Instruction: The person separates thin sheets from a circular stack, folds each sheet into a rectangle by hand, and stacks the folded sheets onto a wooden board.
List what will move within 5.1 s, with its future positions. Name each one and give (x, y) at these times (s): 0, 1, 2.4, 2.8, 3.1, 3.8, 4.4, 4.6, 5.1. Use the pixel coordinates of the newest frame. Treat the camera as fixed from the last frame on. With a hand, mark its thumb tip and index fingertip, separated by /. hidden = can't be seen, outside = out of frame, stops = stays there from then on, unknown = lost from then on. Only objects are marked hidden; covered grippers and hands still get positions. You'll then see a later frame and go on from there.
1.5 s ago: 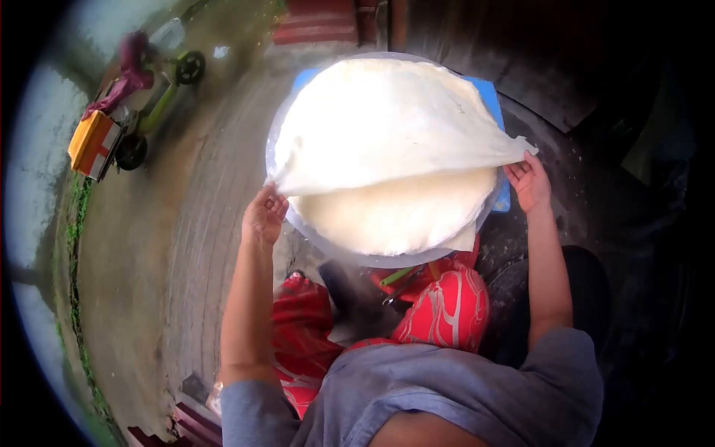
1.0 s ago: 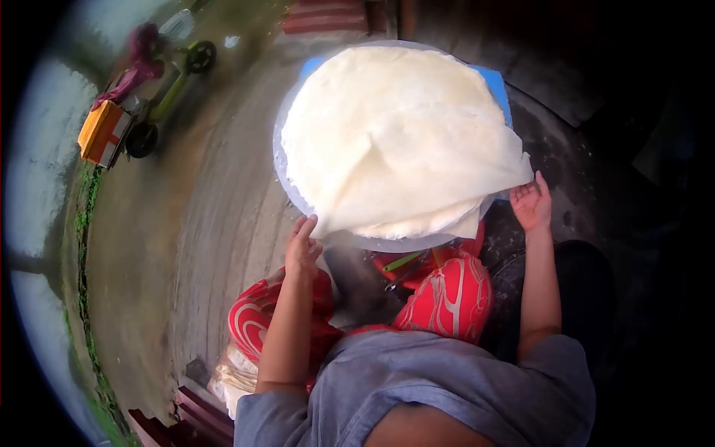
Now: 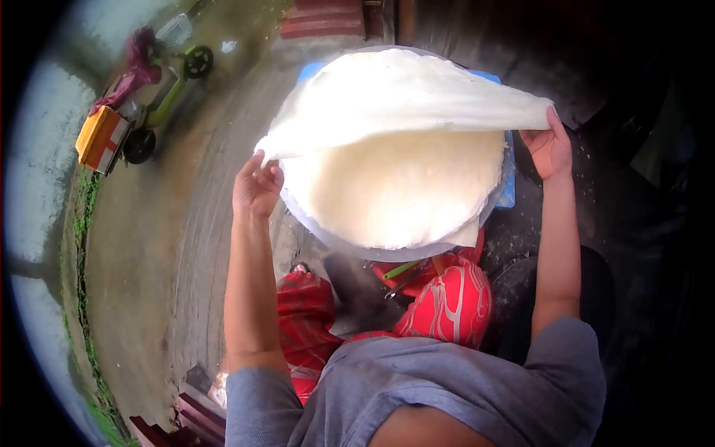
thin white dough sheet: (402, 101) (419, 152) (412, 154) (407, 161) (391, 156) (384, 163) (398, 156) (401, 153) (409, 152)
left hand: (261, 151)/(263, 152) (367, 140)/(363, 117) (400, 189)/(394, 156) (464, 219)/(455, 187) (440, 235)/(445, 218) (310, 210)/(279, 219) (350, 178)/(346, 175) (425, 183)/(419, 171) (418, 190)/(406, 162)
right hand: (551, 108)/(539, 100) (526, 165)/(521, 161) (517, 176)/(513, 171) (468, 143)/(471, 139) (395, 199)/(397, 189) (385, 204)/(373, 180) (374, 197)/(363, 191) (438, 144)/(425, 152) (438, 164)/(455, 142)

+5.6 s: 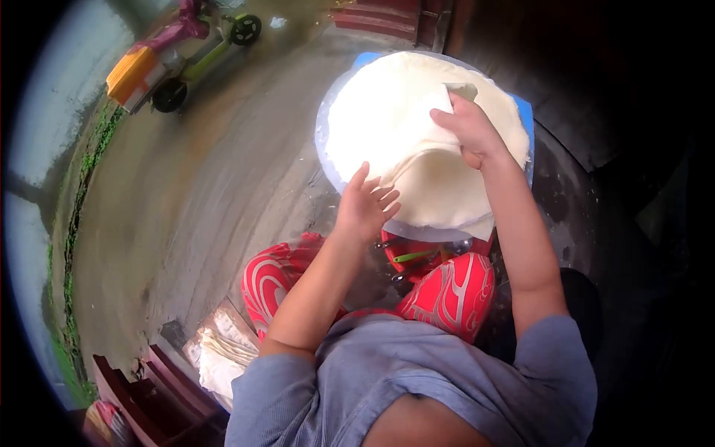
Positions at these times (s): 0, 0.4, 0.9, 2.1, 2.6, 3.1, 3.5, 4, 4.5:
thin white dough sheet: (411, 129) (194, 320) (186, 386) (217, 370) stops
thin white dough sheet: (430, 173) (430, 173) (430, 173) (430, 173) (430, 173) (409, 143) (414, 140) (403, 129) (423, 133)
left hand: (366, 164)/(388, 178) (174, 316)/(196, 284) (185, 399)/(179, 385) (218, 359)/(207, 351) (218, 311)/(213, 300) (349, 245)/(350, 217) (380, 227)/(376, 190) (388, 232)/(394, 196) (387, 223)/(393, 197)
right hand: (430, 113)/(424, 98) (178, 306)/(178, 266) (190, 381)/(182, 369) (210, 350)/(204, 345) (370, 196)/(375, 191) (375, 193)/(378, 189) (426, 133)/(426, 130) (356, 136)/(365, 131) (422, 113)/(426, 75)

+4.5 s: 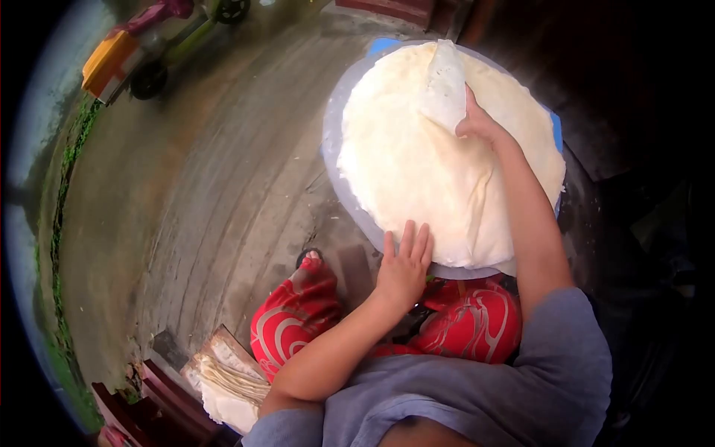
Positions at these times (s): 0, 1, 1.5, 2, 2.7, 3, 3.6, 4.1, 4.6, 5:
thin white dough sheet: (460, 151) (580, 190) (622, 242) (547, 120) (453, 220) (441, 180) (445, 182) (497, 215) (491, 124) (484, 197)
left hand: (419, 266)/(428, 235) (482, 234)/(507, 262) (560, 216)/(560, 200) (423, 95)/(429, 88) (375, 292)/(382, 286) (367, 300)/(371, 291) (408, 290)/(383, 265) (345, 285)/(352, 277) (308, 104)/(322, 108) (364, 210)/(368, 214)
right hand: (461, 126)/(468, 78) (670, 215)/(663, 202) unknown

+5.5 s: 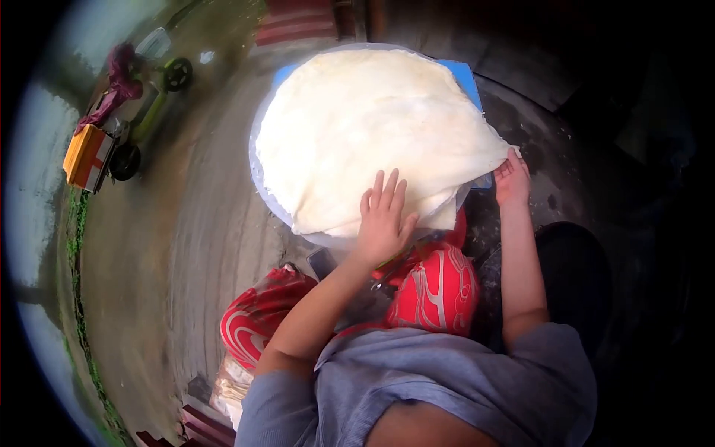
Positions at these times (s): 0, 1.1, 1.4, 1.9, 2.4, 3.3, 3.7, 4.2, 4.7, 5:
thin white dough sheet: (402, 162) (372, 165) (365, 171) (363, 169) (398, 159) (395, 164) (392, 159) (369, 161) (182, 381) (205, 424)
left hand: (415, 214)/(402, 182) (405, 226)/(400, 199) (308, 224)/(277, 228) (296, 219)/(292, 224) (436, 196)/(428, 172) (393, 190)/(386, 161) (385, 156)/(366, 133) (339, 232)/(339, 217) (171, 403)/(179, 366) (204, 442)/(196, 425)
right hand: (508, 149)/(505, 149) (401, 140)/(400, 118) (395, 181)/(384, 157) (388, 149)/(389, 128) (411, 139)/(418, 139) (426, 171)/(424, 149) (411, 187)/(406, 167) (400, 145)/(404, 125) (160, 380)/(143, 332) (188, 430)/(176, 412)

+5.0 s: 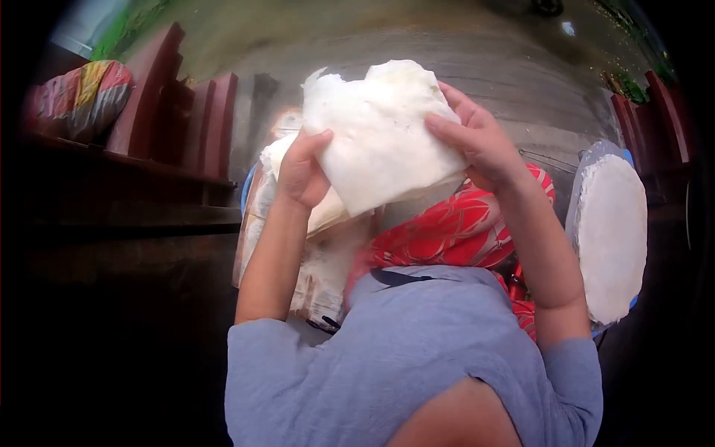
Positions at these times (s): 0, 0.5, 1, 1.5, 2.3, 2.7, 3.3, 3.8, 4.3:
thin white dough sheet: (382, 134) (315, 174) (317, 173) (327, 169) stops
left hand: (330, 132)/(340, 109) (295, 197)/(288, 185) (332, 155)/(331, 133) (341, 153)/(341, 138) (521, 185)/(533, 168) (580, 197)/(596, 185) (582, 246)/(590, 234) (562, 246)/(581, 224) (577, 251)/(593, 225)
right hand: (427, 119)/(415, 86) (350, 197)/(356, 174) (344, 233)/(334, 218) unknown

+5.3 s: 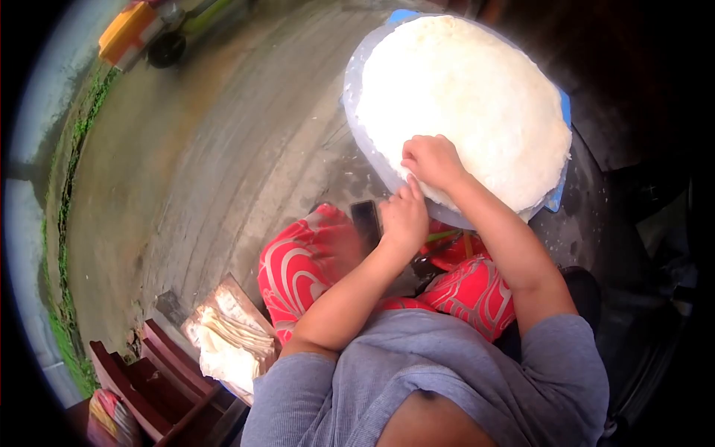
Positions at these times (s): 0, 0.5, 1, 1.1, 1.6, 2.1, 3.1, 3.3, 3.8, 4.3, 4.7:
thin white dough sheet: (463, 115) (461, 114) (471, 115) (477, 116) (472, 121) (557, 134) (548, 52) (495, 127) (492, 192) (456, 145) (459, 150)
left hand: (415, 212)/(407, 178) (415, 208)/(409, 174) (429, 217)/(422, 173) (427, 216)/(422, 173) (436, 209)/(422, 174) (478, 181)/(514, 215) outside (396, 120)/(401, 114) (397, 234)/(404, 227) (385, 251)/(396, 258) (396, 247)/(407, 250)
right hand: (405, 162)/(411, 159) (440, 113)/(442, 109) (479, 93)/(483, 95) (487, 104)/(490, 101) (421, 48)/(430, 43) (640, 137)/(632, 127) (679, 135)/(671, 120) (598, 181)/(589, 165) (594, 229)/(588, 211) (483, 70)/(471, 82) (535, 127)/(532, 149)

